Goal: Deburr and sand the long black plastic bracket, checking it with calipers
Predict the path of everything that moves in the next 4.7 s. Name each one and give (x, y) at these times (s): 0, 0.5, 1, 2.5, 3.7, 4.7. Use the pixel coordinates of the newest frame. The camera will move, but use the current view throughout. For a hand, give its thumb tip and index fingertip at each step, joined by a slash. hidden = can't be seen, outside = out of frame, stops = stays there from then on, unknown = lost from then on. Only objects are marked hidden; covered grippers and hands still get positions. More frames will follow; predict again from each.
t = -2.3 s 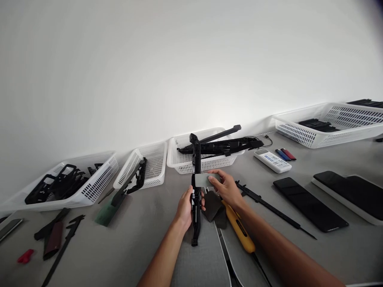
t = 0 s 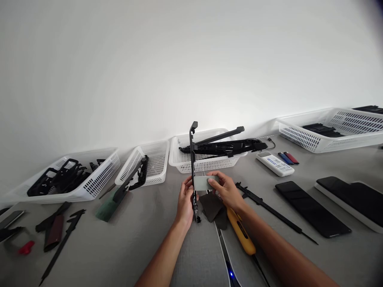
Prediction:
long black plastic bracket: (193, 173) (192, 173) (190, 175) (184, 175) (184, 174) (197, 187)
small grey-green scraper plate: (203, 183) (209, 176) (202, 182) (201, 205) (200, 192) (207, 178)
left hand: (195, 183)/(193, 177) (193, 182)/(189, 176) (192, 183)/(195, 185) (187, 180)/(191, 180) (186, 180)/(191, 179) (202, 191)/(203, 188)
right hand: (209, 177)/(208, 176) (213, 174)/(212, 174) (207, 177)/(206, 177) (200, 197)/(199, 197) (202, 187)/(202, 188) (211, 174)/(210, 175)

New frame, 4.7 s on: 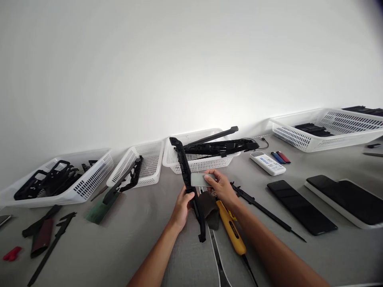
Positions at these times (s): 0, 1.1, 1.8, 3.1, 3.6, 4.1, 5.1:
long black plastic bracket: (190, 188) (201, 195) (201, 209) (200, 228) (200, 228) (194, 231) (190, 230)
small grey-green scraper plate: (200, 179) (207, 175) (200, 180) (203, 177) (206, 175) (213, 171) (211, 171)
left hand: (195, 192)/(196, 189) (203, 195)/(207, 191) (199, 191)/(204, 197) (203, 196)/(208, 200) (203, 196)/(203, 196) (204, 206)/(213, 194) (202, 205)/(212, 189)
right hand: (204, 175)/(204, 176) (212, 169)/(212, 167) (205, 173)/(207, 174) (207, 173)/(209, 174) (209, 171)/(211, 171) (217, 167)/(219, 169) (217, 167)/(219, 170)

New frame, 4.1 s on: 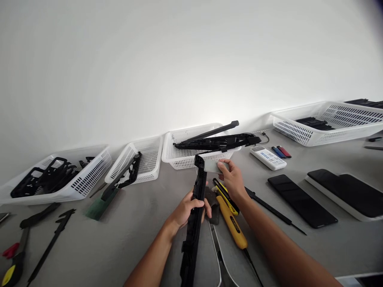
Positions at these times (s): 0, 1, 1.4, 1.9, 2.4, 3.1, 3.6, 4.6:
long black plastic bracket: (193, 226) (189, 225) (198, 227) (183, 219) (184, 215) (183, 208) (185, 214) (184, 222)
small grey-green scraper plate: (212, 166) (210, 166) (209, 166) (202, 174) (190, 186) stops
yellow corded rotary tool: (232, 223) (232, 223) (232, 223) (232, 223) (232, 223) (228, 219) (244, 226) (222, 245)
left hand: (204, 202)/(212, 189) (202, 200)/(211, 185) (209, 204)/(214, 194) (184, 180)/(188, 171) (177, 176)/(187, 184) (175, 178)/(176, 180) (171, 177)/(181, 173) (177, 174)/(186, 192)
right hand: (217, 162)/(218, 164) (217, 162)/(219, 165) (216, 162)/(218, 162) (206, 171)/(207, 171) (210, 172)/(206, 173) (233, 229)/(230, 214) (241, 236)/(236, 228) (236, 267)/(218, 237)

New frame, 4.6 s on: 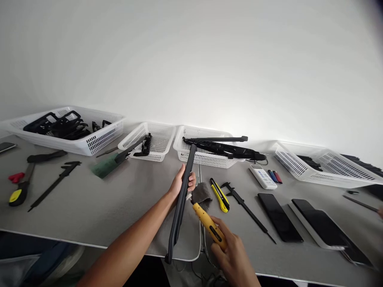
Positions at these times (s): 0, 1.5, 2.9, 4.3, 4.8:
long black plastic bracket: (181, 201) (185, 206) (184, 209) stops
yellow corded rotary tool: (209, 226) (225, 186) (223, 206) (224, 203) (222, 209)
left hand: (185, 161)/(188, 178) (199, 170)/(197, 188) (199, 173)/(215, 178) stops
right hand: (214, 247)/(205, 222) (222, 190)/(224, 181) (229, 215)/(222, 198) (231, 213)/(225, 196) (230, 218)/(222, 200)

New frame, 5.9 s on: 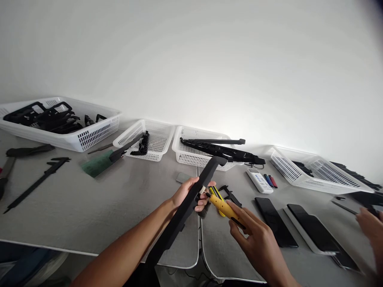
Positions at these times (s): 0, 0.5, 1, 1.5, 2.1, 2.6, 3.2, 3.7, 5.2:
yellow corded rotary tool: (226, 209) (237, 196) (242, 193) (222, 209) (207, 231) (199, 257) (201, 261) (210, 230) (219, 200)
left hand: (200, 177)/(216, 184) (205, 183)/(220, 193) (206, 186)/(221, 195) (202, 180)/(218, 188) (199, 176)/(214, 182) (195, 172)/(208, 179) (195, 172)/(207, 178) (197, 174)/(209, 181) (183, 164)/(195, 165)
right hand: (232, 219)/(226, 201) (241, 205)/(237, 189) (244, 202)/(242, 187) (228, 219)/(222, 202) (217, 240)/(207, 220) (215, 268)/(199, 243) (218, 273)/(200, 247) (221, 240)/(209, 220) (217, 204)/(218, 197)

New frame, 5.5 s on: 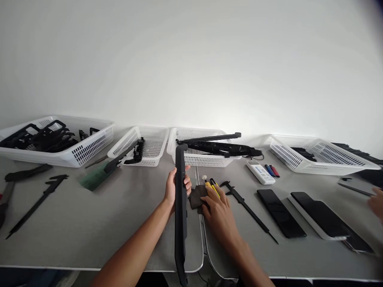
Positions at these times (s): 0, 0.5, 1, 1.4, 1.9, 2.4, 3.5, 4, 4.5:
long black plastic bracket: (181, 212) (183, 208) (186, 209) (186, 208) (191, 214) (190, 213) (189, 213) (185, 203) (182, 206)
dark folded sandpaper: (197, 198) (184, 234) (177, 209) (177, 191) (183, 188) (191, 157) (186, 179) (179, 235) (236, 252)
left hand: (178, 166)/(190, 167) (175, 168)/(185, 167) (173, 169)/(184, 168) (176, 170)/(186, 167) (187, 174)/(200, 172) unknown
right hand: (206, 204)/(200, 200) (184, 271)/(180, 260) (186, 209)/(177, 193) (185, 197)/(177, 180) (189, 191)/(184, 172) (194, 158)/(196, 148) (184, 191)/(188, 170) (178, 261)/(163, 259) (231, 242)/(223, 230)

